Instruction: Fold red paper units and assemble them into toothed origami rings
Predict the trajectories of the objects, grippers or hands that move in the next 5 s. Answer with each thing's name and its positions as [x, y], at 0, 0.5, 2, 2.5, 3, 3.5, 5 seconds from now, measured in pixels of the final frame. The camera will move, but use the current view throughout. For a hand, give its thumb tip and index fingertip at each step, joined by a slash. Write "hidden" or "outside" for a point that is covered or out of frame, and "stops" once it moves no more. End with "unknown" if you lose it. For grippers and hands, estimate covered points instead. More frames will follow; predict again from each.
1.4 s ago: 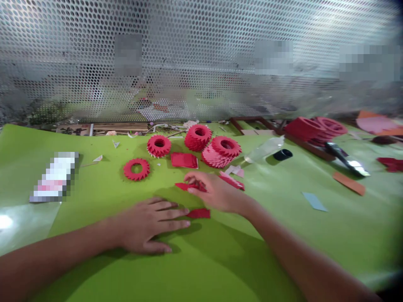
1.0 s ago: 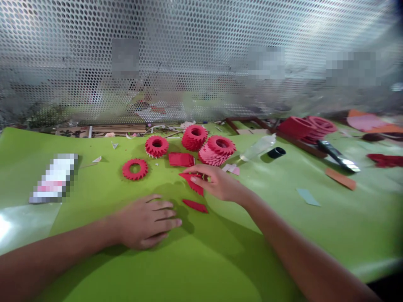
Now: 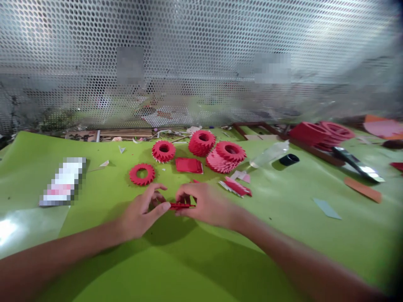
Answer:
red toothed paper strip: [179, 206] [170, 191] [158, 204] [162, 205] [168, 206] [167, 207] [170, 210]
short red folded paper segment: [191, 179] [187, 176] [185, 197] [181, 208] [179, 209] [176, 210] hidden
left hand: [168, 202]/[166, 193] [162, 195]/[162, 188] [168, 206]/[170, 206] [165, 212]/[169, 212] [169, 214]/[172, 211] [169, 214]/[173, 210] [168, 212]/[169, 217]
right hand: [175, 213]/[178, 204] [178, 179]/[182, 179] [180, 197]/[175, 196] [179, 208]/[173, 204] [183, 212]/[175, 207] [182, 213]/[174, 208] [177, 212]/[172, 209]

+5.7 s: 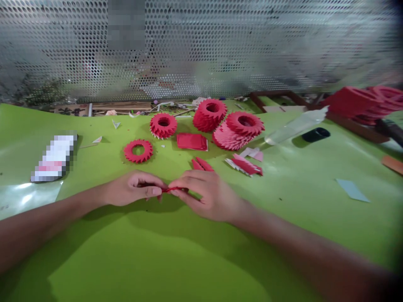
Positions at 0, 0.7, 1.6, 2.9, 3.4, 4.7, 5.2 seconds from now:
red toothed paper strip: [169, 190] [162, 187] [169, 182] [148, 174] [148, 182] [167, 193] [166, 193]
short red folded paper segment: [196, 165] [196, 165] [196, 165] [197, 165] [187, 175] [174, 194] [175, 194]
left hand: [164, 192]/[166, 198] [163, 192]/[167, 193] [162, 187]/[167, 183] [160, 171]/[165, 167] [157, 168]/[166, 187] [165, 196]/[173, 199] [166, 196]/[173, 197]
right hand: [173, 192]/[168, 190] [176, 189]/[169, 188] [165, 185]/[170, 194] [197, 165]/[199, 168] [184, 177]/[182, 173] [181, 194]/[180, 196] [181, 193]/[178, 194]

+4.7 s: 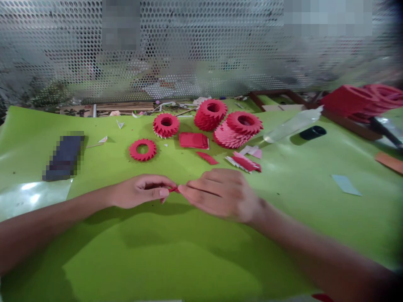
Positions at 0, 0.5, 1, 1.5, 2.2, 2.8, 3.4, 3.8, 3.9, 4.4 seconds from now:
red toothed paper strip: [171, 190] [171, 189] [170, 183] [172, 184] [174, 191] [175, 191] [174, 191] [163, 193] [170, 191] [173, 187]
short red folded paper segment: [179, 190] [179, 190] [189, 181] [189, 181] hidden hidden hidden hidden hidden hidden
left hand: [170, 192]/[177, 195] [171, 192]/[177, 194] [171, 189]/[173, 182] [168, 188]/[172, 181] [170, 195]/[176, 196] [171, 195]/[176, 197] [171, 194]/[176, 195] [172, 198]/[173, 197] [169, 194]/[171, 193] [167, 190]/[172, 185]
right hand: [185, 190]/[184, 191] [185, 189]/[183, 190] [179, 189]/[177, 176] [174, 185]/[178, 190] [184, 195]/[182, 190] [185, 195]/[183, 190] [187, 191]/[184, 190] [184, 193]/[175, 192] [179, 199]/[173, 184] [171, 190]/[181, 200]

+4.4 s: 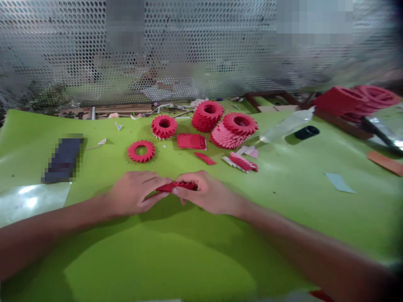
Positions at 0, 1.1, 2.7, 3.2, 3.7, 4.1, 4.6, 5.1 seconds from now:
red toothed paper strip: [171, 187] [159, 175] [168, 195] stops
short red folded paper segment: [205, 159] [204, 157] hidden [177, 196] hidden hidden hidden hidden
left hand: [165, 191]/[170, 186] [162, 178]/[167, 166] [166, 196]/[174, 201] [167, 195]/[174, 201] [168, 196]/[175, 200] [169, 198]/[175, 202] [168, 196]/[174, 198] [169, 195]/[174, 196]
right hand: [170, 190]/[179, 200] [199, 156]/[199, 152] unknown

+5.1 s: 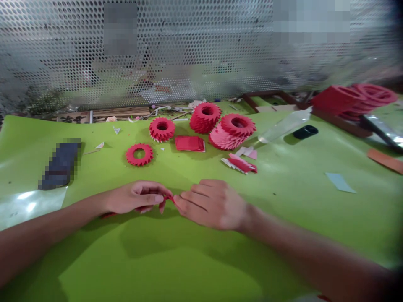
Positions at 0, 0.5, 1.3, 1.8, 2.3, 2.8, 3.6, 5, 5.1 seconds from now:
red toothed paper strip: [168, 197] [158, 193] [166, 195] [167, 195] [173, 168] [186, 186] [207, 211] [193, 199] [193, 198]
left hand: [167, 199]/[173, 200] [167, 199]/[167, 195] [163, 198]/[169, 189] [162, 199]/[169, 188] [160, 178]/[157, 159] [159, 178]/[154, 175] [164, 201]/[160, 190] [162, 188]/[148, 194] [163, 188]/[149, 196]
right hand: [177, 200]/[179, 202] [176, 196]/[171, 189] [170, 195]/[178, 201] [167, 197]/[173, 202] [195, 170]/[201, 177] [202, 173]/[201, 183] [178, 203]/[192, 206] [167, 182]/[177, 193] [166, 181]/[177, 192]

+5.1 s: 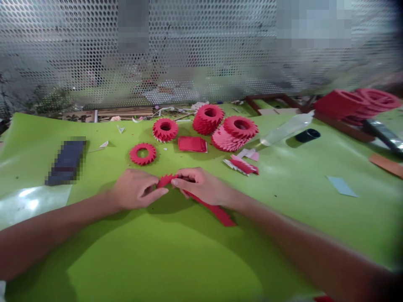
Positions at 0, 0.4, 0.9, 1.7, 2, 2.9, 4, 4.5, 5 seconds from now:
red toothed paper strip: [195, 198] [180, 181] [177, 175] [188, 189] [187, 189] [191, 199] [176, 188] [174, 181] [174, 182]
left hand: [166, 187]/[152, 195] [167, 179]/[159, 191] [167, 178]/[162, 191] [164, 173]/[151, 186] [165, 171]/[151, 185] [164, 183]/[163, 179] [170, 184]/[162, 196] [165, 186]/[165, 181] [163, 185]/[165, 178]
right hand: [169, 180]/[179, 191] [171, 181]/[181, 190] [169, 177]/[180, 187] [171, 170]/[176, 183] [171, 170]/[175, 182] [170, 179]/[174, 190] [172, 193]/[186, 200] [170, 184]/[180, 197] [171, 186]/[179, 196]

